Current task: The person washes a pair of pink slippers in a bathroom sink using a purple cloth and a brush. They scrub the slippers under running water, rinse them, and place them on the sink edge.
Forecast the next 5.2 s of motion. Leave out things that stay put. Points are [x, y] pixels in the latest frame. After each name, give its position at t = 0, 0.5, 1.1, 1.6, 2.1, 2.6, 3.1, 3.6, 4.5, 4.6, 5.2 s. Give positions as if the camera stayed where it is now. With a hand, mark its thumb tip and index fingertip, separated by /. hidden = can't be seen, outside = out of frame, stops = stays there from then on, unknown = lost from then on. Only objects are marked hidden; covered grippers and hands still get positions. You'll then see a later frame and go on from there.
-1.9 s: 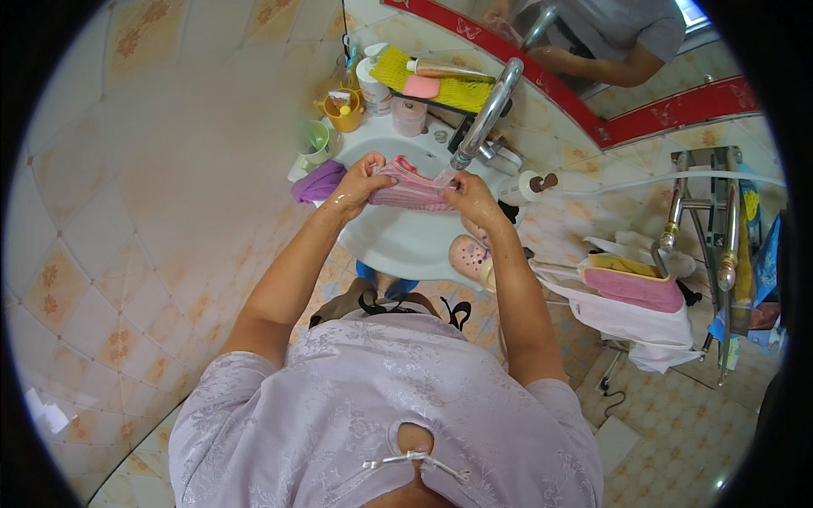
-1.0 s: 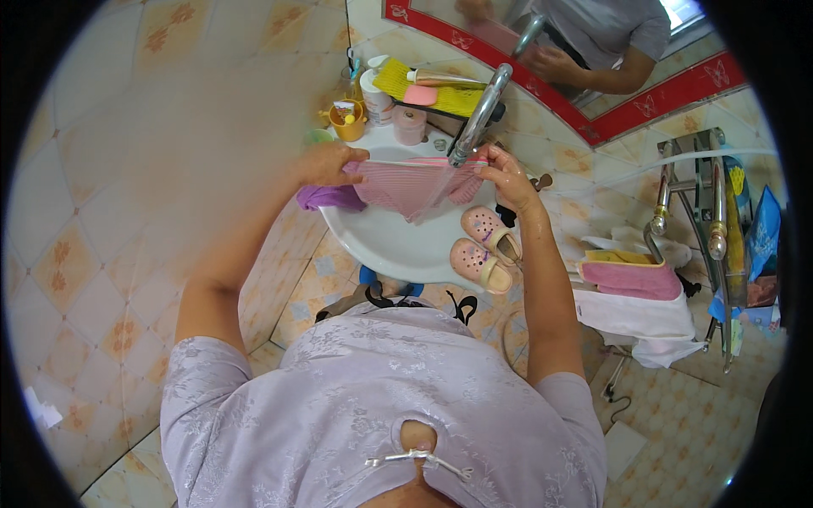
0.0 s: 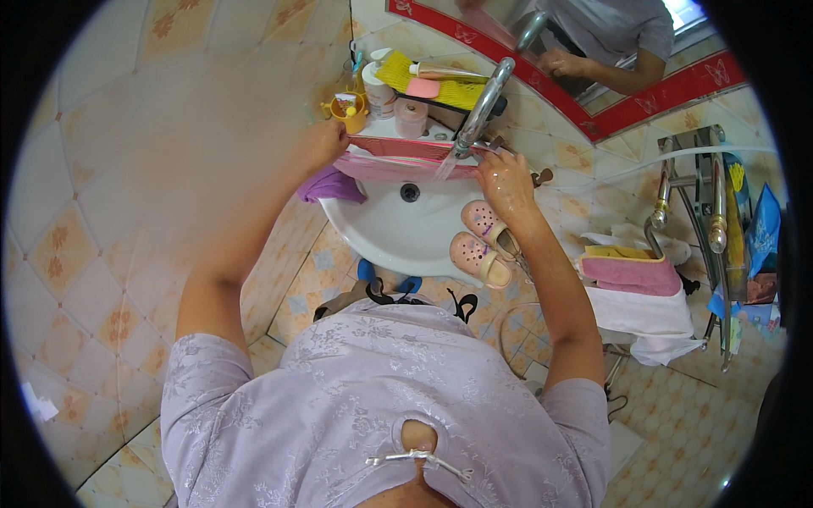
pink striped underwear: [406, 161] [409, 183] [412, 178] [437, 210] [430, 179] [418, 174] [430, 200] [433, 197] [435, 203] [430, 188] [435, 198]
left hand: [347, 142]/[341, 142] [373, 166]/[361, 174] [413, 162]/[426, 176] [420, 172]/[435, 178] [420, 163]/[435, 168] [419, 156]/[432, 167] [430, 190]/[441, 189] [418, 196]/[418, 191] [424, 158]/[433, 172] [425, 153]/[432, 168] [429, 161]/[440, 174]
right hand: [476, 176]/[481, 170] [484, 176]/[486, 165] [386, 197]/[390, 194] [435, 160]/[441, 167] [422, 164]/[424, 179] [417, 171]/[423, 185] [443, 178]/[431, 184] [458, 180]/[451, 167] [431, 171]/[432, 177] [425, 175]/[428, 186] [440, 169]/[438, 178]

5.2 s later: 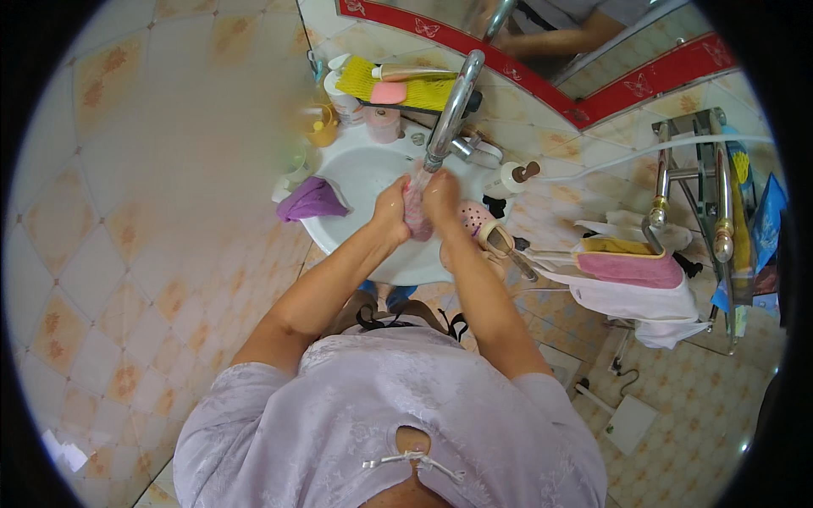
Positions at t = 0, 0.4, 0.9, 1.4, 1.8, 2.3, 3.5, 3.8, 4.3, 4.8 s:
pink striped underwear: [417, 206] [400, 193] [388, 192] [414, 199] [391, 173] [392, 192] [404, 187] [400, 183] [399, 181] [415, 195]
left hand: [406, 168]/[419, 179] [373, 163]/[382, 170] [388, 166]/[408, 180] [419, 167]/[424, 167] [359, 136]/[363, 134] [396, 166]/[406, 174] [403, 173]/[416, 178] [400, 166]/[406, 170] [399, 177]/[405, 179] [409, 171]/[412, 176]
right hand: [418, 174]/[418, 184] [409, 186]/[411, 176] [380, 196]/[387, 198] [449, 143]/[419, 136] [419, 209]/[414, 187] [389, 193]/[397, 194] [384, 215]/[390, 210] [390, 192]/[393, 189] [385, 180]/[394, 190] [410, 168]/[418, 172]

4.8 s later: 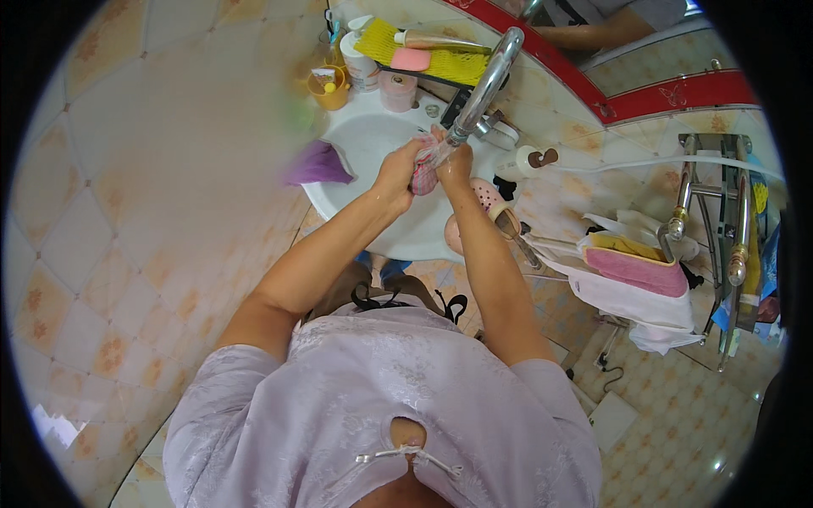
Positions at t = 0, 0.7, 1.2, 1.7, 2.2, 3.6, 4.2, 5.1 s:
pink striped underwear: [426, 168] [445, 175] [444, 176] [411, 159] [405, 151] [420, 141] [418, 165] [435, 164]
left hand: [422, 142]/[425, 148] [403, 152]/[410, 159] [433, 136]/[441, 152] [374, 97]/[375, 111] [373, 83]/[372, 89] [419, 146]/[421, 143] [396, 181]/[415, 154] [420, 135]/[435, 119]
right hand: [423, 140]/[430, 145] [453, 177]/[441, 156] [440, 157]/[440, 165] [431, 178]/[435, 164] [441, 174]/[415, 166] [423, 152]/[435, 133] [445, 156]/[439, 152] [437, 154]/[426, 142]

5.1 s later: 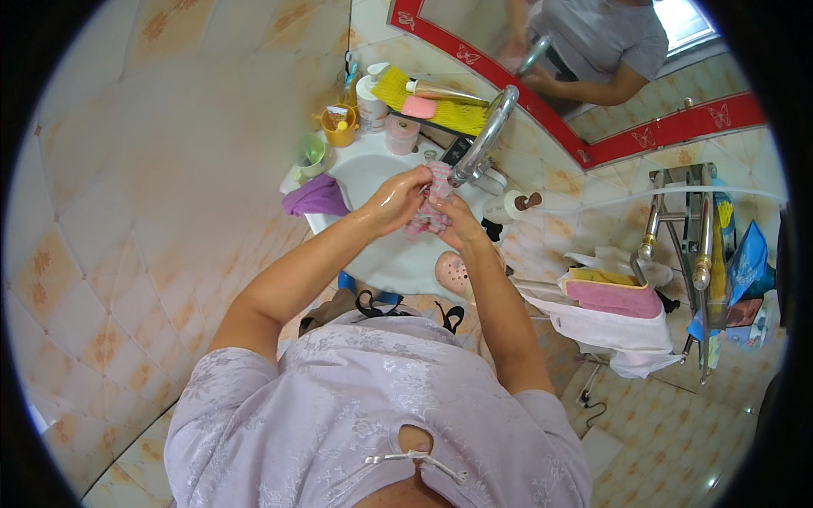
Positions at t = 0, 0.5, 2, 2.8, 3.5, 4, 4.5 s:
pink striped underwear: [433, 203] [435, 193] [430, 202] [413, 189] [440, 200] [431, 194] [428, 198]
left hand: [423, 176]/[435, 163] [423, 194]/[443, 174] [422, 201]/[432, 191] [395, 160]/[406, 162] [445, 184]/[449, 173] [410, 194]/[430, 170] [426, 223]/[424, 218]
right hand: [436, 194]/[425, 184] [412, 209]/[422, 190] [460, 195]/[454, 183] [441, 187]/[431, 180] [433, 198]/[426, 187] [418, 207]/[429, 190] [432, 200]/[432, 185]

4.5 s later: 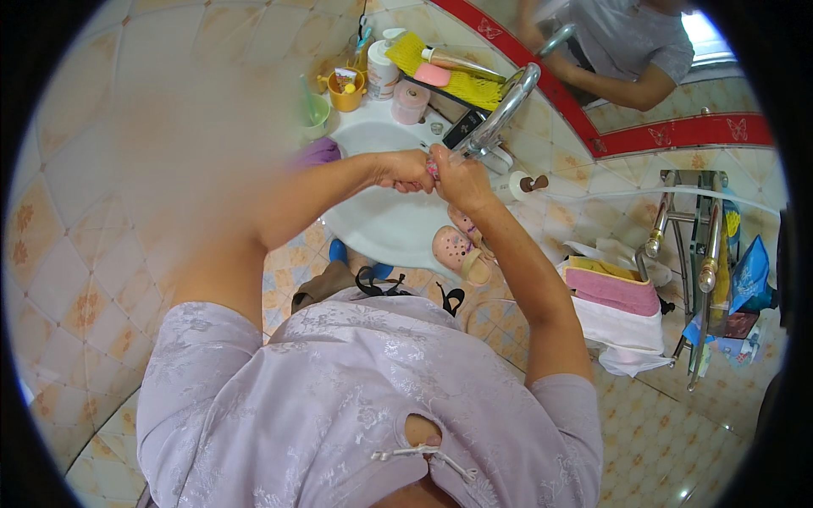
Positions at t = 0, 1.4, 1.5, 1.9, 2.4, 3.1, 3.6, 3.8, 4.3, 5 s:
pink striped underwear: [433, 169] [437, 171] [437, 170] [442, 183] [441, 176] [430, 187] [415, 177] [419, 177] [437, 168] [417, 180]
left hand: [429, 194]/[427, 188] [428, 136]/[435, 133] [426, 137]/[433, 134] [419, 141]/[418, 145] [438, 200]/[441, 160] [391, 157]/[400, 155] [375, 160]/[381, 151] [376, 147]/[380, 143] [433, 188]/[437, 150] [401, 166]/[419, 154]
right hand: [437, 171]/[439, 155] [455, 162]/[446, 148] [451, 162]/[442, 147] [461, 167]/[447, 163] [448, 164]/[444, 157] [486, 167]/[492, 162] [468, 199]/[468, 176] [470, 196]/[466, 185] [452, 173]/[445, 158] [441, 182]/[441, 166]

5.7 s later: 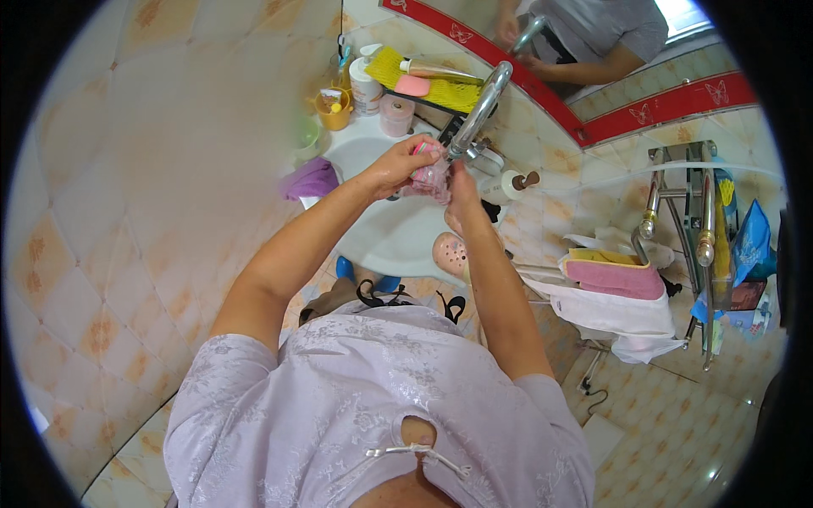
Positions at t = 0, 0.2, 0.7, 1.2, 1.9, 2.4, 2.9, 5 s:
pink striped underwear: [429, 173] [423, 170] [427, 189] [420, 197] [423, 185] [444, 217] hidden [615, 239]
left hand: [437, 154]/[441, 145] [405, 138]/[414, 135] [421, 168]/[430, 177] [405, 183]/[406, 190] [425, 164]/[439, 159] [426, 206]/[453, 186] [422, 188]/[428, 176] [602, 255]/[600, 239]
right hand: [457, 153]/[434, 156] [442, 175]/[427, 178] [426, 160]/[432, 163] [446, 170]/[448, 173] [425, 175]/[423, 169] [425, 209]/[416, 204] [424, 190]/[431, 170] [619, 226]/[632, 219]

